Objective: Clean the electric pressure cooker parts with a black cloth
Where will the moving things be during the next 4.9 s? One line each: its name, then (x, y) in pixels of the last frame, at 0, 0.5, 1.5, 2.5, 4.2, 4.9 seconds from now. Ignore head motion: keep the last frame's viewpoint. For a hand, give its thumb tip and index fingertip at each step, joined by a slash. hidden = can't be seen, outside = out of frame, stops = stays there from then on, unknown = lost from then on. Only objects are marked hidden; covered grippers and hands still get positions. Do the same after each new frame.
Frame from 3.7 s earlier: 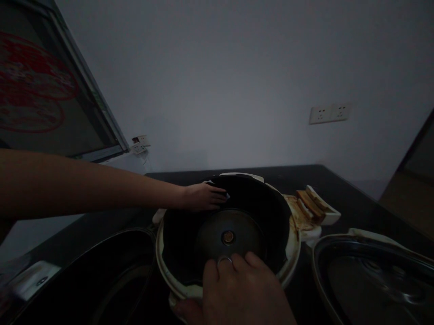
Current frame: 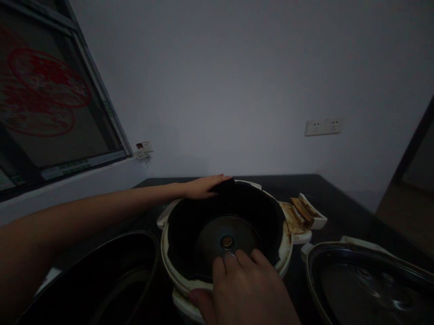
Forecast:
black cloth with white underside: (224, 186) (204, 191) (205, 186) (171, 261) (217, 293) (271, 251)
left hand: (216, 193)/(230, 178) (191, 203)/(210, 196) (199, 192)/(213, 182) (146, 279)/(177, 256) outside (292, 319)/(311, 280)

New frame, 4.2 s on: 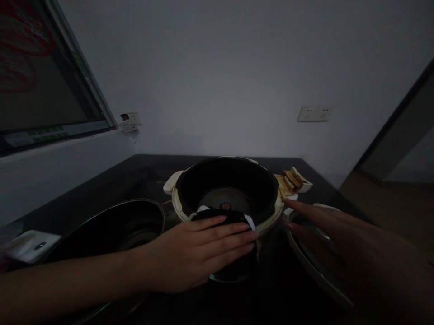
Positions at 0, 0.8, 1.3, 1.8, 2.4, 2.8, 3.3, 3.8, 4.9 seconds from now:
black cloth with white underside: (229, 233) (269, 206) (239, 220) (252, 206) (291, 191) (280, 150) (292, 184) (288, 186) (238, 159)
left hand: (218, 267)/(250, 249) (283, 244)/(297, 222) (226, 262)/(265, 247) (271, 247)/(283, 211) (293, 198)/(293, 185) (275, 158)/(269, 159) (296, 200)/(293, 193) (263, 193)/(293, 193) (237, 163)/(247, 161)

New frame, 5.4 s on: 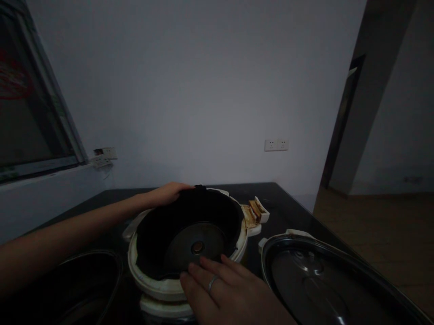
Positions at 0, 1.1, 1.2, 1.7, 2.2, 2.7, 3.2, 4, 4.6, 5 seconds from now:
black cloth with white underside: (193, 190) (207, 187) (201, 188) (186, 191) (174, 194) (150, 205) (127, 237) (147, 311) (195, 286) (221, 275)
left hand: (183, 195)/(198, 190) (196, 191)/(213, 188) (189, 193)/(206, 188) (176, 197)/(191, 191) (160, 202)/(178, 197) (133, 222)/(158, 209) (92, 277)/(134, 240) outside outside outside/(236, 309)
right hand: (190, 294)/(181, 279) (194, 290)/(182, 270) (197, 290)/(181, 274) outside/(173, 279) (195, 295)/(179, 281) outside/(180, 284) outside/(175, 287) (223, 285)/(210, 256) (226, 264)/(213, 251) (230, 256)/(216, 254)

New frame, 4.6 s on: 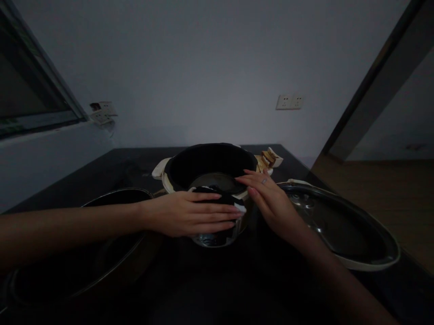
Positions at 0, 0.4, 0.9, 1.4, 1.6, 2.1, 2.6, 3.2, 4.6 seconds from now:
black cloth with white underside: (222, 203) (239, 200) (233, 236) (236, 210) (233, 208) (233, 239) (209, 240) (199, 216) (218, 242)
left hand: (208, 227)/(230, 227) (237, 225)/(251, 219) (224, 249)/(235, 248) (224, 234)/(245, 232) (225, 232)/(245, 228) (213, 247)/(228, 251) (185, 237)/(199, 251) (173, 212)/(200, 241) (195, 247)/(211, 254)

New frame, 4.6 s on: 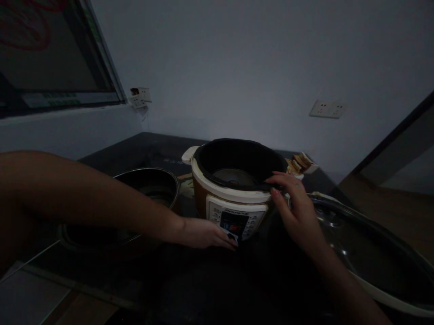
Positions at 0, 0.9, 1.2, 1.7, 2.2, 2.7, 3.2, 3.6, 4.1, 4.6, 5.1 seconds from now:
black cloth with white underside: (231, 237) (229, 213) (234, 231) (250, 218) (219, 197) (254, 197) (270, 189) (257, 219) (241, 215) (210, 206) (205, 195)
left hand: (209, 236)/(222, 248) (206, 212)/(228, 238) (211, 230)/(227, 249) (227, 231)/(249, 241) (196, 199)/(217, 215) (238, 219)/(263, 222) (271, 218)/(276, 214) (242, 241)/(259, 245) (230, 240)/(256, 230) (206, 225)/(204, 191) (162, 186)/(167, 167)
right hand: (273, 191)/(266, 185) (272, 191)/(266, 185) (273, 191)/(266, 184) (274, 191)/(266, 185) (278, 190)/(267, 185) (286, 186)/(271, 179) (289, 184)/(272, 179) (280, 191)/(269, 184) (274, 194)/(265, 180) (209, 242)/(194, 218) (201, 209)/(191, 186)

